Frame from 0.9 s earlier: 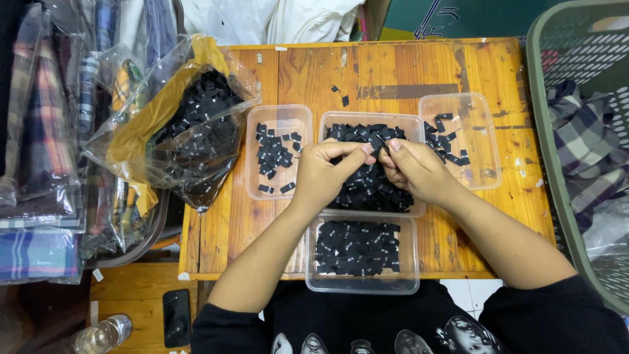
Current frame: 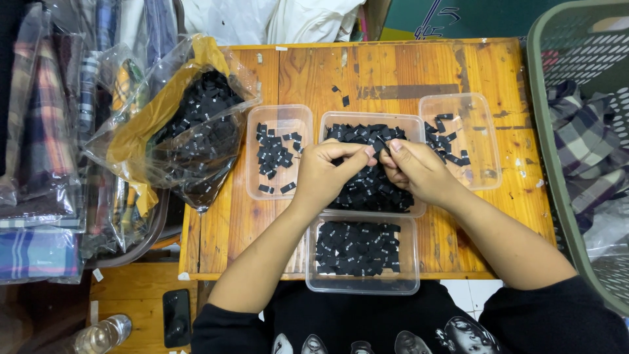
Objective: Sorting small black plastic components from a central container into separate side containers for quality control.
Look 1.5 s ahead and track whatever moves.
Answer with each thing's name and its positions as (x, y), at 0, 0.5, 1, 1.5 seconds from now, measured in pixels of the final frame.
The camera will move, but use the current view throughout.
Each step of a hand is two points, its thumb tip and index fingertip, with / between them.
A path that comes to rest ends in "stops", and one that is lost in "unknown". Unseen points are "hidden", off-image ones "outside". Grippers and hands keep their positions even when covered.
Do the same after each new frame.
black thread snips: (385, 147) (386, 146) (403, 141) (405, 138)
right hand: (392, 139)/(391, 171) (394, 138)/(388, 170) (378, 152)/(378, 145) (385, 147)/(384, 144)

